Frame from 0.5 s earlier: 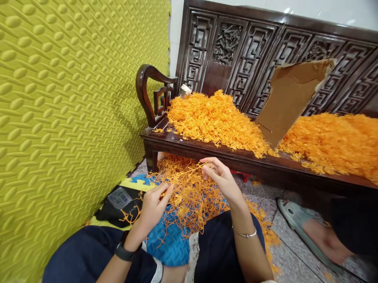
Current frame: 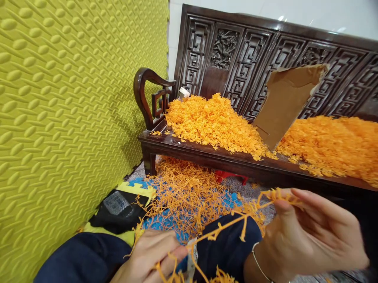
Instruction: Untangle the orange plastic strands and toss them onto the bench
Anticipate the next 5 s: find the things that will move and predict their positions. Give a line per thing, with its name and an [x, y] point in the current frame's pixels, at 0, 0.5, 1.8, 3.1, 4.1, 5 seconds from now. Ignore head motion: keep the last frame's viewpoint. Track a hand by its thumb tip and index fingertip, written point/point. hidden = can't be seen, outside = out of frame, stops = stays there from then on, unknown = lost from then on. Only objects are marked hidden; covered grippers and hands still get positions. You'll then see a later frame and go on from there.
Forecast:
branched orange plastic strand: [207, 240] [150, 197] [167, 207] [178, 196] [194, 197] [178, 194]
left hand: [171, 249]/[167, 269] [135, 183]/[132, 185] [155, 199]/[149, 218] [164, 192]/[158, 208] [186, 205]/[179, 223] [163, 194]/[159, 212]

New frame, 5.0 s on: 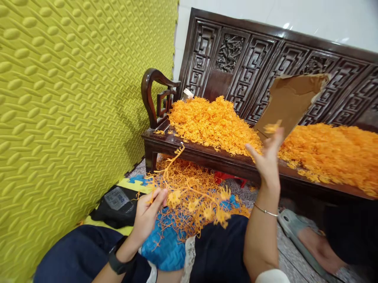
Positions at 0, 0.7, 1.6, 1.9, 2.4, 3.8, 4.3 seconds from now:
branched orange plastic strand: [180, 193] [167, 181] [170, 188] [162, 184] [161, 182] [157, 183] [157, 182]
left hand: [166, 191]/[161, 209] [151, 182]/[149, 196] [158, 186]/[153, 200] [151, 184]/[148, 197] [149, 184]/[146, 197] [147, 183]/[143, 197] [147, 183]/[141, 198]
right hand: [240, 149]/[249, 137] [209, 183]/[202, 173] [199, 188]/[197, 185] [198, 184]/[193, 180] [210, 181]/[195, 180] [207, 189]/[195, 180] [206, 189]/[194, 181]

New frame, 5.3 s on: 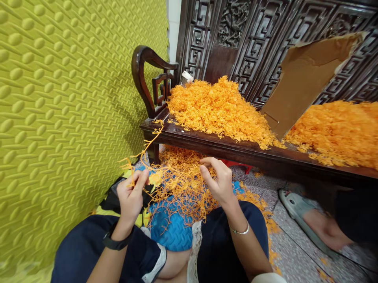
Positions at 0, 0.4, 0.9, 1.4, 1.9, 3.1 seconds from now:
branched orange plastic strand: [158, 173] [158, 173] [166, 172] [164, 179] [156, 171] [185, 183]
left hand: [146, 172]/[144, 188] [147, 173]/[145, 187] [153, 174]/[148, 190] [152, 177]/[148, 194] [143, 171]/[140, 188] [174, 186]/[165, 203]
right hand: [202, 167]/[200, 165] [191, 169]/[189, 162] [199, 159]/[199, 169] [268, 154]/[264, 155] [229, 91]/[238, 85] [226, 163]/[226, 164]

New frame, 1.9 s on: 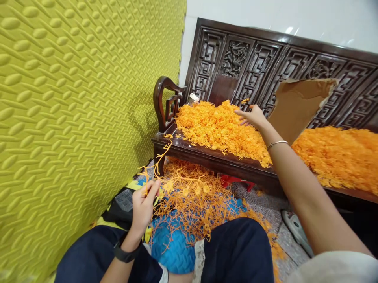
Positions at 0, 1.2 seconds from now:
branched orange plastic strand: [169, 182] [196, 195]
left hand: [158, 181]/[154, 197] [186, 197]/[177, 213]
right hand: [233, 115]/[241, 110] [233, 178]/[233, 179]

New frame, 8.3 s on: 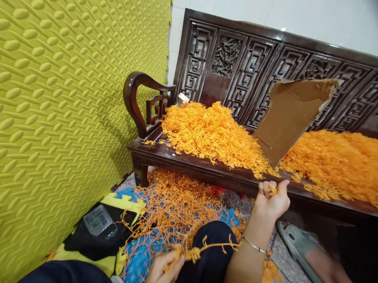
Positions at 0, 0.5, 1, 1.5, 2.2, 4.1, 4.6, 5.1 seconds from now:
branched orange plastic strand: [192, 252] [135, 193] [125, 188] [136, 200] [142, 201] [68, 224] [109, 196] [94, 192]
small handful of orange plastic pieces: [272, 191] [213, 169] hidden hidden hidden hidden hidden hidden
left hand: [183, 254]/[173, 280] [137, 208]/[133, 227] [123, 202]/[120, 220] [131, 207]/[126, 224] [132, 209]/[133, 220] [75, 249]/[74, 278] [98, 215]/[91, 244] [100, 196]/[116, 200]
right hand: [286, 174]/[278, 188] [218, 154]/[214, 163] [185, 144]/[188, 142] [168, 190]/[165, 197] [151, 223]/[143, 218] unknown

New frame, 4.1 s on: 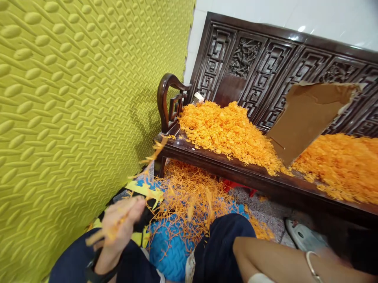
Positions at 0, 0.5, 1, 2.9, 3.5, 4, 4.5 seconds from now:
branched orange plastic strand: [133, 193] [155, 176] [142, 173] hidden hidden hidden hidden
tangled bunch of orange plastic strands: [260, 228] hidden hidden [268, 276] outside outside outside
left hand: [144, 209]/[140, 231] [150, 190]/[145, 211] [147, 176]/[158, 181] [166, 192]/[172, 197] [157, 192]/[161, 193] [179, 197]/[179, 188] outside/[340, 187]

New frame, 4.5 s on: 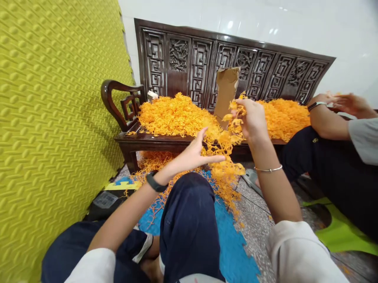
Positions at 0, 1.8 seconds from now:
tangled bunch of orange plastic strands: [226, 141] [210, 83]
left hand: [220, 158]/[208, 127] [247, 220]/[245, 218]
right hand: [238, 100]/[240, 106] [224, 64]/[209, 75]

